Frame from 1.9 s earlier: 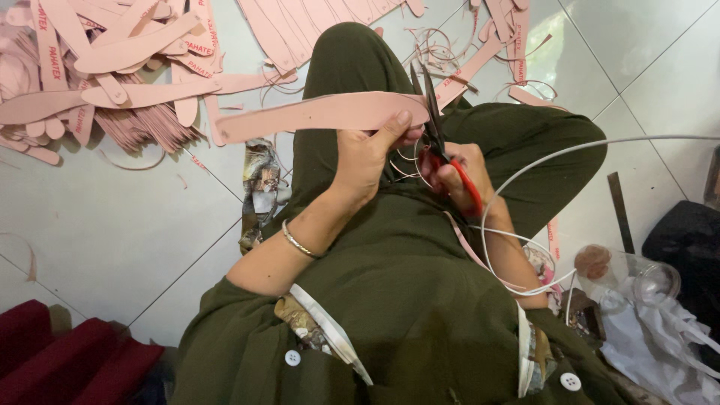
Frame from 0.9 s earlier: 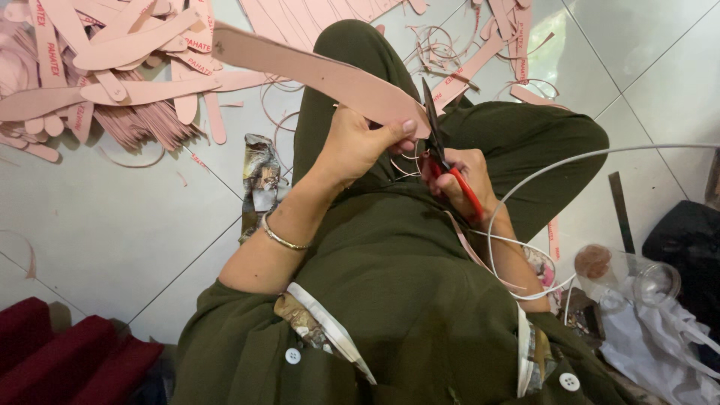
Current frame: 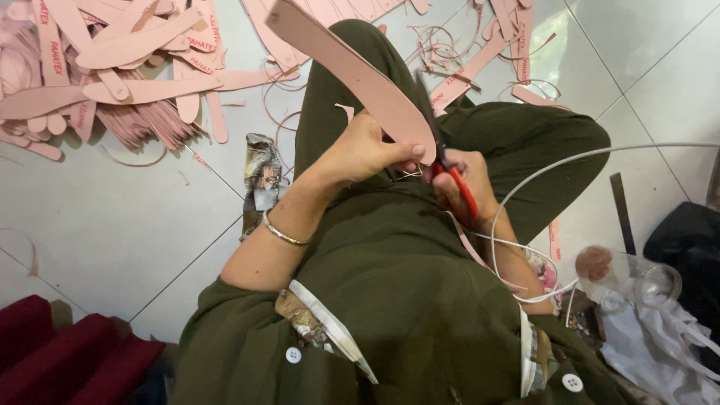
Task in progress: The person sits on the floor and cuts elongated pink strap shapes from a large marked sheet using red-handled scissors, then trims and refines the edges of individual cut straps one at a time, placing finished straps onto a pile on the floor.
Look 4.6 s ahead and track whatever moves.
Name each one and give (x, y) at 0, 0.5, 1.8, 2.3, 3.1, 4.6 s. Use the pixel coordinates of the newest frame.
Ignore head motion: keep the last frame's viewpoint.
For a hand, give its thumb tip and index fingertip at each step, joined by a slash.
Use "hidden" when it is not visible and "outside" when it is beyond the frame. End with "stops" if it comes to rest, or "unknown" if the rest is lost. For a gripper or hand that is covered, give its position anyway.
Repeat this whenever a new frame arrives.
red-handled scissors: (439, 155) (487, 135) (440, 172) (440, 171) (448, 172) (442, 142)
pink strap: (358, 74) (396, 104) (405, 138) (407, 135) (419, 146) (404, 192)
left hand: (420, 147)/(421, 143) (358, 76)/(364, 70) (376, 78)/(376, 88) (397, 101)/(383, 91) (411, 111)/(395, 109) (425, 126)/(421, 129)
right hand: (438, 174)/(431, 180) (458, 162)/(463, 165) (425, 198)/(416, 173) (426, 194)/(422, 179) (427, 175)/(423, 178) (430, 173)/(424, 164)

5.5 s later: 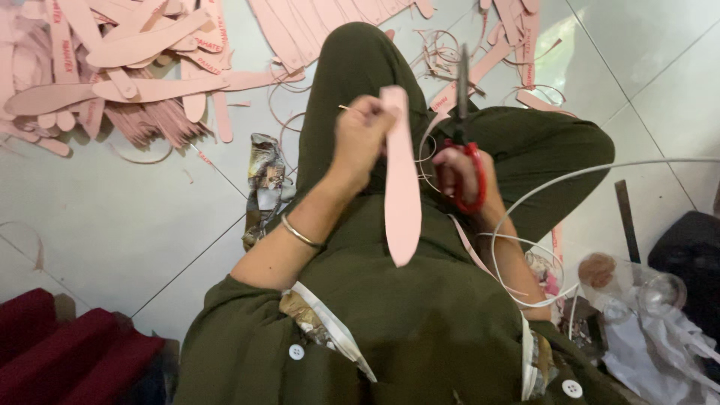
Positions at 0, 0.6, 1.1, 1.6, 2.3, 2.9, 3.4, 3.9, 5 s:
red-handled scissors: (462, 137) (539, 141) (534, 163) (523, 171) (514, 178) (504, 163) (501, 138) (495, 147) (434, 160)
large marked pink sheet: (318, 20) (318, 20) (326, 26) outside outside stops
pink strap: (480, 70) (480, 70) (480, 70) (480, 70) (468, 102) (465, 68) (413, 142) (381, 140) (305, 68)
left hand: (391, 112)/(389, 113) (100, 60)/(109, 64) (309, 51)/(295, 56) outside (442, 135)/(444, 112) (442, 97)/(446, 87) (365, 134)/(387, 128) (343, 117)/(362, 67) (392, 121)/(382, 85)
right hand: (449, 154)/(442, 166) (539, 139)/(523, 149) (524, 163)/(514, 171) (513, 176)/(503, 183) (503, 183)/(494, 191) (501, 164)/(481, 173) (476, 147)/(468, 149) (470, 168)/(455, 163) (421, 190)/(409, 171)

